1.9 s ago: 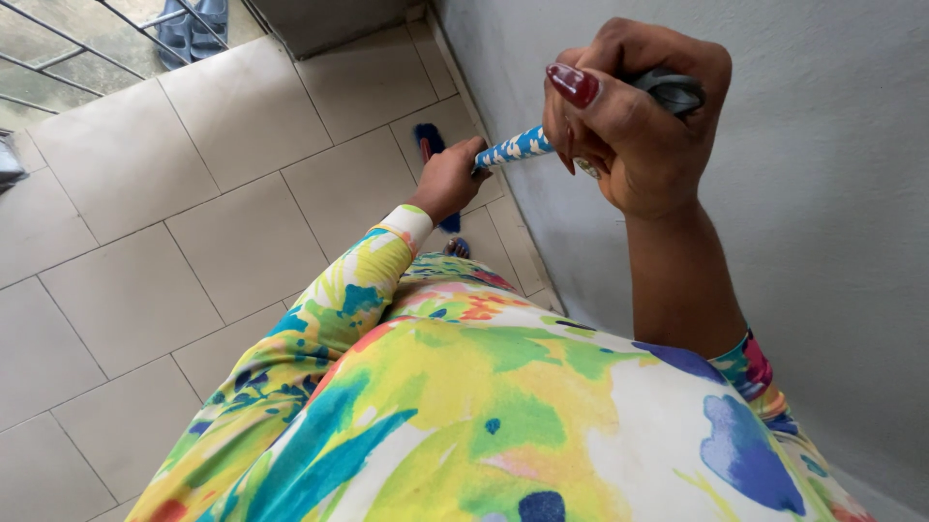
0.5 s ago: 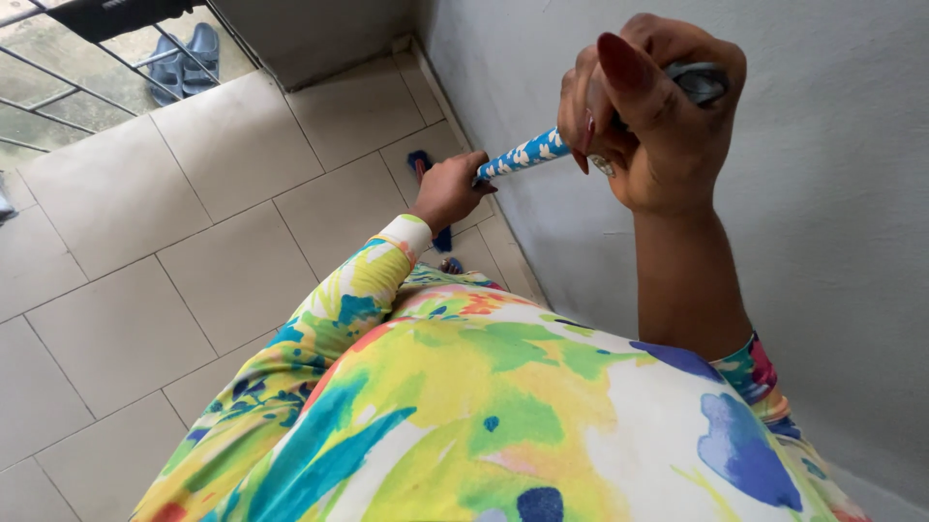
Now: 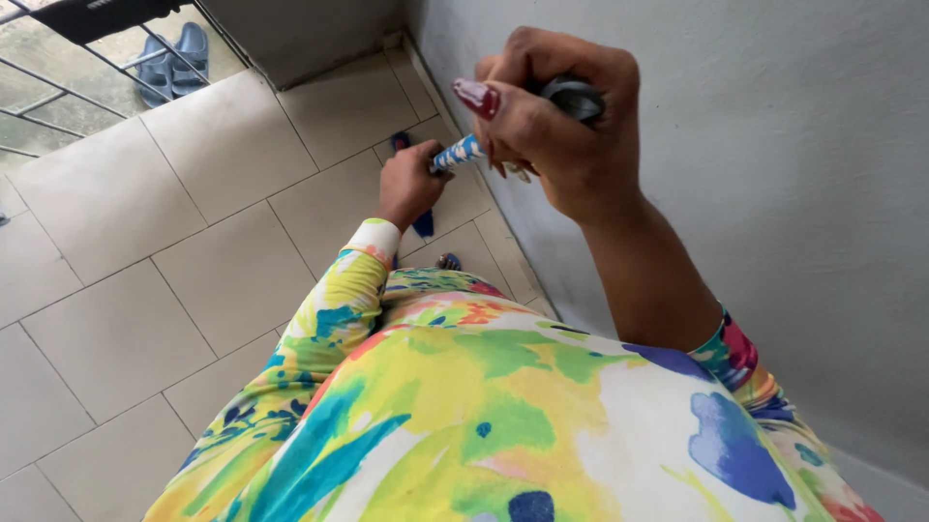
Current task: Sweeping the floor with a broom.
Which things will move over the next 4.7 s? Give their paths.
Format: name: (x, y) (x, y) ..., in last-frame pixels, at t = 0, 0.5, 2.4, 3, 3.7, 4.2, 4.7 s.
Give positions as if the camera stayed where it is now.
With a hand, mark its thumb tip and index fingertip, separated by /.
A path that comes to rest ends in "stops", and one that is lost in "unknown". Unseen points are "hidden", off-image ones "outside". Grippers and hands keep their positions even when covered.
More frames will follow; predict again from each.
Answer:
broom with blue floral handle: (441, 161) (412, 152) (495, 127) (509, 140) (498, 137) (451, 129) (435, 118)
left hand: (455, 176)/(445, 160) (425, 157)/(413, 146) (477, 137)/(472, 83) (498, 158)/(512, 132) (497, 150)/(512, 124) (469, 141)/(472, 128) (451, 128)/(454, 119)
right hand: (494, 90)/(517, 137) (481, 118)/(519, 160) unknown

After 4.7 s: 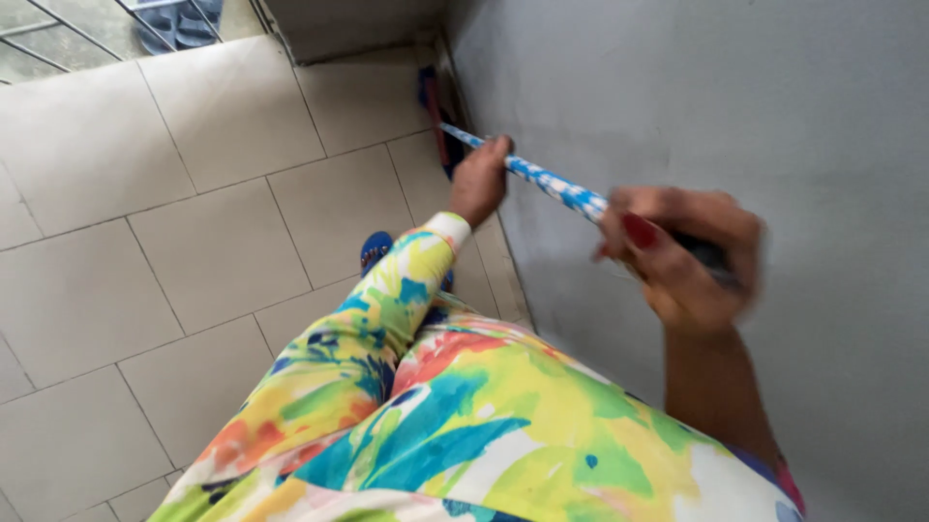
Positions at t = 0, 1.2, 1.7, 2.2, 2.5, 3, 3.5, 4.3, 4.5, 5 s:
broom with blue floral handle: (514, 164) (504, 142) (538, 140) (493, 145) (529, 151) (461, 146) (529, 162) (522, 168) (506, 164) (515, 195)
left hand: (501, 157)/(506, 150) (501, 137)/(496, 128) (532, 129)/(531, 119) (484, 137)/(483, 129) (515, 140)/(523, 119) (454, 137)/(459, 119) (515, 151)/(528, 133) (509, 156)/(518, 144) (505, 158)/(503, 147) (508, 181)/(513, 169)
right hand: (657, 233)/(632, 209) (635, 134)/(637, 149) (720, 173)/(691, 174) (640, 189)/(622, 197) (728, 212)/(694, 189) (630, 183)/(603, 180) (737, 225)/(694, 227) (741, 212)/(693, 197) (679, 168)/(640, 180) (727, 343)/(730, 285)

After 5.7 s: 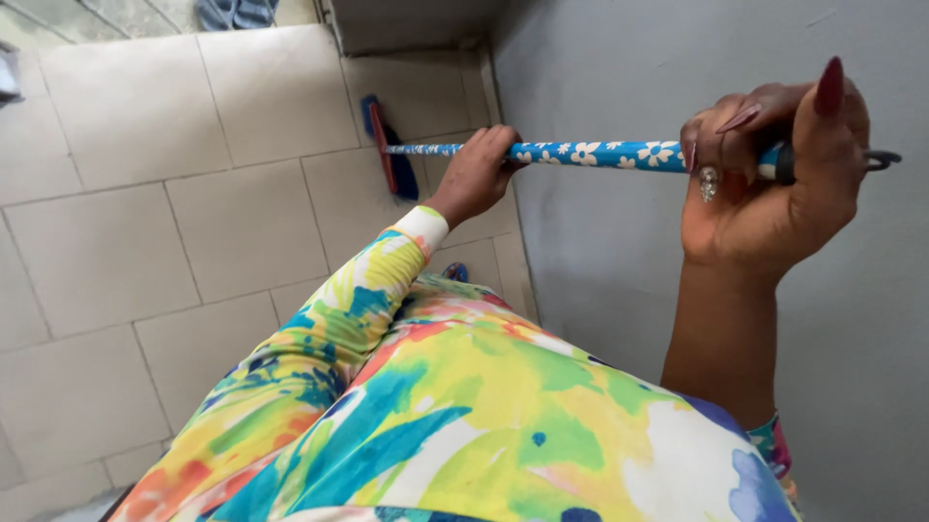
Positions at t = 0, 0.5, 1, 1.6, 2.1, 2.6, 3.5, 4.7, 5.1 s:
broom with blue floral handle: (523, 152) (538, 116) (524, 65) (413, 288) outside (424, 483) (359, 429) (357, 390) (390, 262)
left hand: (522, 162)/(515, 150) (529, 128)/(514, 115) (527, 116)/outside (393, 483)/(438, 463) outside outside (500, 501)/(510, 501) (402, 334)/(416, 362) (491, 206)/(435, 194)
right hand: (840, 109)/(750, 150) outside/(758, 27) (516, 99)/(480, 68) (398, 268)/(394, 255) (403, 470)/(392, 451) (407, 438)/(397, 442) (340, 419)/(320, 409) (374, 408)/(364, 396) (429, 249)/(409, 252)

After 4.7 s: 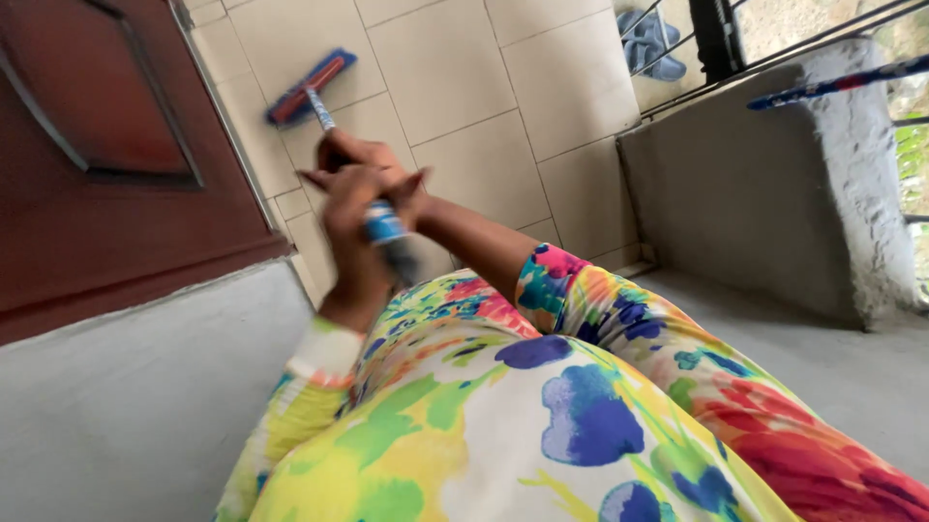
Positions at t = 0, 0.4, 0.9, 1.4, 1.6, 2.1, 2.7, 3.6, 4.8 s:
broom with blue floral handle: (345, 157) (470, 180) (554, 132) (446, 156) (481, 164) (566, 164) (424, 167) (415, 108) outside
left hand: (419, 188)/(392, 206) (552, 263)/(563, 201) (430, 158)/(416, 128) (441, 182)/(424, 143) (494, 187)/(458, 133) (561, 161)/(554, 138) (430, 159)/(412, 136) (411, 102)/(412, 77) outside
right hand: (318, 183)/(330, 171) (489, 216)/(481, 199) (807, 66)/(750, 103) (568, 22)/(572, 70) (601, 51)/(614, 94) (819, 136)/(812, 172) (505, 160)/(535, 189) (539, 148)/(541, 148) outside

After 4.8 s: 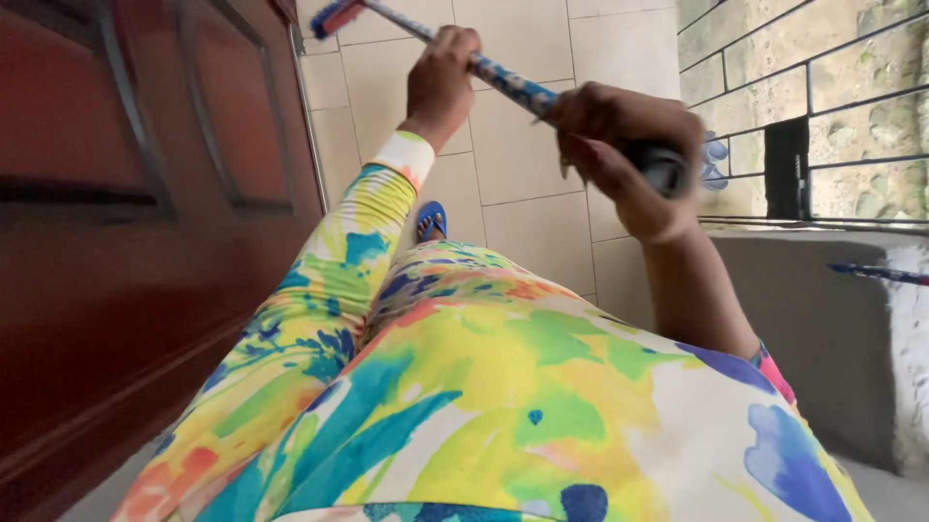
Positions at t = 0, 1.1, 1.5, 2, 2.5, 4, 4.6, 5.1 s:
broom with blue floral handle: (485, 68) (549, 4) (569, 57) (742, 162) (609, 92) outside outside outside
left hand: (466, 63)/(479, 53) (515, 15)/outside (538, 71)/(553, 49) (678, 161)/(691, 143) (559, 90)/(570, 76) (650, 41)/(677, 11) outside (623, 7)/(636, 1)
right hand: (592, 145)/(603, 171) (568, 85)/(612, 99) (600, 96)/(626, 109) outside (695, 153)/(700, 168) outside outside outside

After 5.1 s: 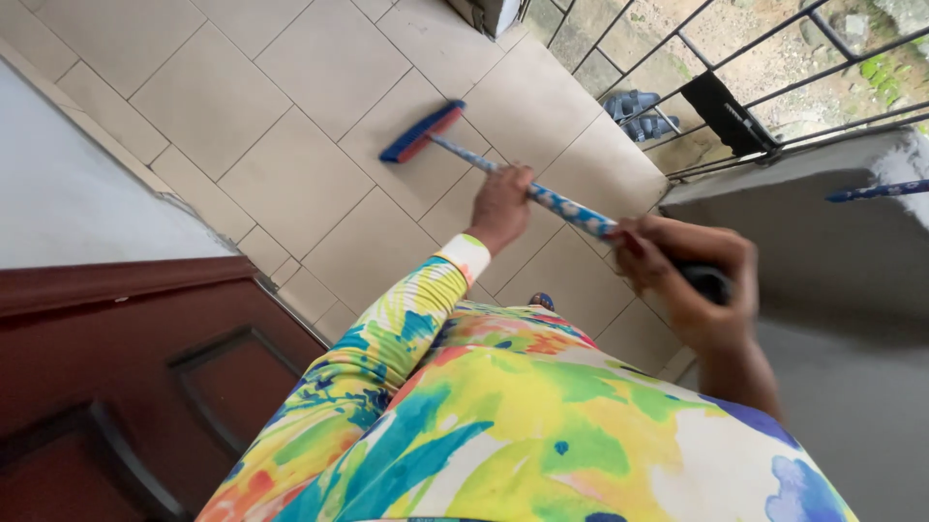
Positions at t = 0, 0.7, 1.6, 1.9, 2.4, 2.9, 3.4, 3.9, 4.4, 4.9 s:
broom with blue floral handle: (539, 193) (526, 98) (564, 73) (647, 72) (646, 75) (620, 51) (631, 57) (644, 58) (631, 80) (614, 78)
left hand: (523, 190)/(529, 181) (503, 107)/(519, 90) (532, 103)/(540, 82) (601, 104)/(616, 98) (606, 100)/(622, 89) (588, 78)/(610, 65) (600, 82)/(618, 76) (603, 96)/(626, 85) (594, 112)/(612, 103) (583, 102)/(602, 93)
right hand: (640, 243)/(623, 241) (624, 143)/(612, 157) (632, 84)/(645, 100) (765, 73)/(758, 93) (742, 95)/(740, 119) (700, 67)/(692, 102) (702, 81)/(696, 107) (743, 59)/(721, 98) (723, 79)/(695, 114) (697, 86)/(675, 108)

